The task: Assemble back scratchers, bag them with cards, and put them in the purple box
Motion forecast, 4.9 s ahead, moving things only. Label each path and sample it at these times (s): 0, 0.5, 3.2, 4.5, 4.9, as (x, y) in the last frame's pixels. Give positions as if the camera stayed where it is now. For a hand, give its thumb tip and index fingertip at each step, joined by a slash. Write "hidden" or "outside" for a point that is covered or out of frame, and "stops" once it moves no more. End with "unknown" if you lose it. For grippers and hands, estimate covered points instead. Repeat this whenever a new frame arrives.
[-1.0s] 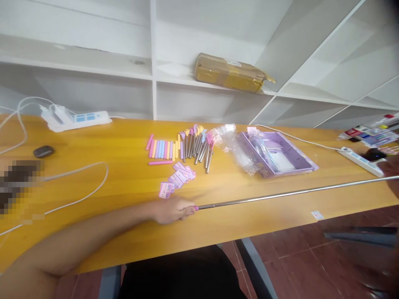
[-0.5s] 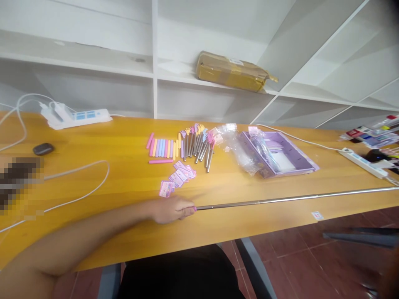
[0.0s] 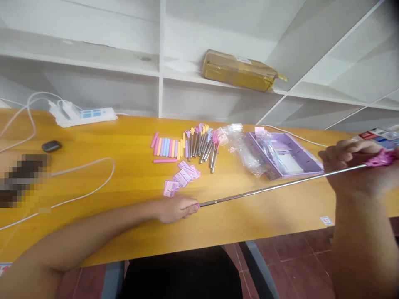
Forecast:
pink telescopic back scratcher with handle: (281, 186) (213, 195) (287, 193) (201, 184) (196, 176)
left hand: (201, 207)/(187, 215) (199, 203)/(188, 213) (201, 211)/(185, 216) (198, 191)/(186, 201) (193, 181)/(184, 193)
right hand: outside/(360, 153) (257, 167)/(222, 177) outside (229, 159)/(202, 177) (230, 146)/(207, 162)

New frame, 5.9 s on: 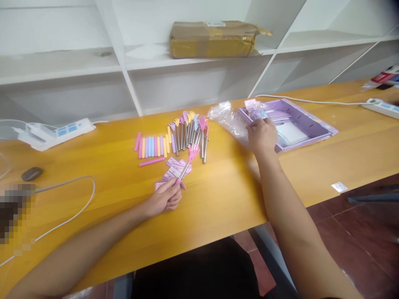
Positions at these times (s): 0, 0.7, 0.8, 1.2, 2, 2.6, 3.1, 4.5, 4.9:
pink telescopic back scratcher with handle: (183, 173) (182, 173) (179, 171) (184, 160) (181, 165) (181, 168) (172, 165) (150, 167) (151, 165)
clear plastic bag: (240, 129) (174, 169) (170, 167) (163, 162) (108, 140) (122, 146) (106, 145) (127, 155) (133, 153)
left hand: (181, 184)/(184, 191) (184, 197)/(185, 192) (185, 192)/(182, 194) (182, 188)/(178, 192) (141, 153)/(144, 157) (156, 162)/(157, 162) (149, 159)/(149, 159) (161, 166)/(163, 168) (169, 171)/(169, 175)
right hand: (250, 127)/(249, 126) (179, 163)/(187, 168) (182, 166)/(186, 172) (184, 160)/(182, 168) (183, 169)/(183, 172) (181, 171)/(181, 175) (181, 171)/(186, 176) (182, 182)/(182, 184) (181, 187)/(182, 183)

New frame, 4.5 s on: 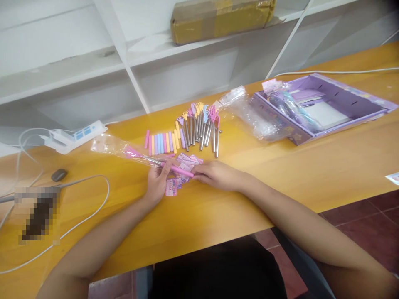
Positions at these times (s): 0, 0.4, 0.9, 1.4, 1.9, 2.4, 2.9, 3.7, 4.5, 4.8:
pink telescopic back scratcher with handle: (160, 164) (160, 162) (159, 159) (158, 158) (159, 156) (159, 156) (158, 158) (163, 158) (205, 190) (200, 225)
clear plastic bag: (136, 154) (142, 151) (144, 150) (151, 152) (149, 148) (151, 150) (152, 154) (157, 152) (205, 183) (199, 222)
left hand: (170, 162)/(172, 164) (179, 168)/(179, 171) (186, 174)/(186, 178) (178, 166)/(177, 164) (185, 171)/(182, 162) (192, 183)/(186, 177) (190, 179)/(188, 178) (190, 182)/(189, 180) (207, 221)/(206, 214) (180, 174)/(179, 167)
right hand: (193, 178)/(193, 180) (193, 183)/(194, 179) (191, 181)/(195, 180) (194, 177)/(191, 166) (192, 176)/(191, 177) (190, 175)/(191, 175) (189, 174)/(192, 165) (189, 175)/(195, 182) (197, 162)/(201, 168) (195, 209)/(194, 210)

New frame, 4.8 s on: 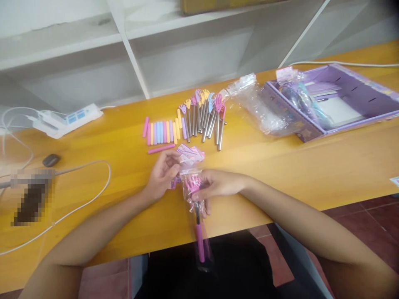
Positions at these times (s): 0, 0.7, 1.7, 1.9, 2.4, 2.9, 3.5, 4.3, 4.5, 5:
pink telescopic back scratcher with handle: (198, 219) (200, 230) (197, 231) (197, 231) (197, 231) (199, 231) stops
clear plastic bag: (198, 216) (200, 225) (195, 224) (196, 224) (195, 224) (197, 224) stops
pink label card: hidden hidden (188, 171) (192, 167) (193, 172) (194, 164) (189, 156) (187, 158) (186, 160) (186, 168)
left hand: (179, 166)/(179, 158) (189, 182)/(189, 173) (181, 164)/(181, 166) (182, 164)/(181, 166) (179, 161)/(179, 165) (182, 168)/(183, 163) (180, 163)/(183, 161) stops
right hand: (194, 203)/(193, 204) (182, 180)/(176, 175) (185, 182)/(186, 167) (187, 169)/(193, 168) (192, 179)/(197, 169) (191, 167)/(202, 167) (196, 159)/(200, 153) (194, 162)/(197, 158) (193, 163)/(195, 159) (194, 165)/(189, 164)

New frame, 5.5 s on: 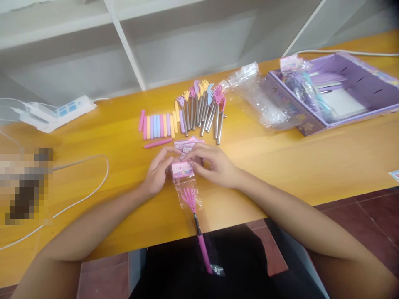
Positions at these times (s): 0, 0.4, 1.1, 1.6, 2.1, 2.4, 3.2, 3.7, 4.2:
pink telescopic back scratcher with handle: (198, 228) (198, 228) (199, 223) (197, 225) (198, 226) (198, 225) (199, 226) (199, 228) (199, 210)
clear plastic bag: (197, 222) (197, 222) (198, 218) (197, 219) (198, 220) (198, 219) (198, 220) (198, 221) (196, 204)
pink label card: (182, 169) (183, 175) (187, 165) (186, 167) (184, 167) (184, 166) (187, 167) (188, 168) (176, 154)
left hand: (174, 156)/(179, 155) (174, 156)/(178, 155) (190, 175)/(188, 155) (189, 178)/(192, 163) (188, 176)/(192, 167) (188, 169)/(190, 167) (187, 170)/(190, 167) (193, 185)/(192, 167) (185, 169)/(180, 149)
right hand: (191, 163)/(185, 164) (192, 165)/(185, 169) (198, 153)/(186, 156) (201, 168)/(189, 173) (197, 170)/(189, 169) (199, 167)/(190, 170) (201, 163)/(197, 167) (202, 160)/(202, 155) (196, 161)/(193, 156)

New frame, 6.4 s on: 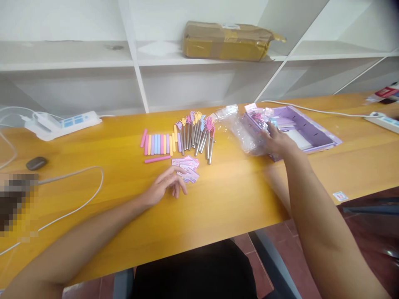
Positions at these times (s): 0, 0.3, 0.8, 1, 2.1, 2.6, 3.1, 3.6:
pink telescopic back scratcher with handle: (269, 130) (270, 128) (271, 127) (270, 127) (280, 133) stops
clear plastic bag: (267, 126) (267, 125) (270, 125) (268, 125) (278, 131) stops
pink-claw metal scratcher rod: (211, 145) (211, 145) (211, 145) (211, 145) (214, 145) (219, 147) (227, 145) (228, 146)
pink handle sleeve: (144, 139) (144, 139) (144, 139) (144, 139) (143, 137) (137, 141) (140, 139) (178, 176)
left hand: (176, 174)/(184, 176) (176, 174)/(185, 177) (178, 175)/(186, 178) (179, 176)/(186, 179) (140, 144)/(144, 141) (139, 146)/(140, 146) (141, 143)/(146, 145) (179, 179)/(181, 178)
right hand: (261, 130)/(267, 123) (269, 129)/(274, 122) (273, 136)/(279, 135) (272, 134)/(276, 133) (216, 143)/(210, 141) (214, 146)/(216, 143) (222, 134)/(229, 133) (237, 127)/(222, 143)

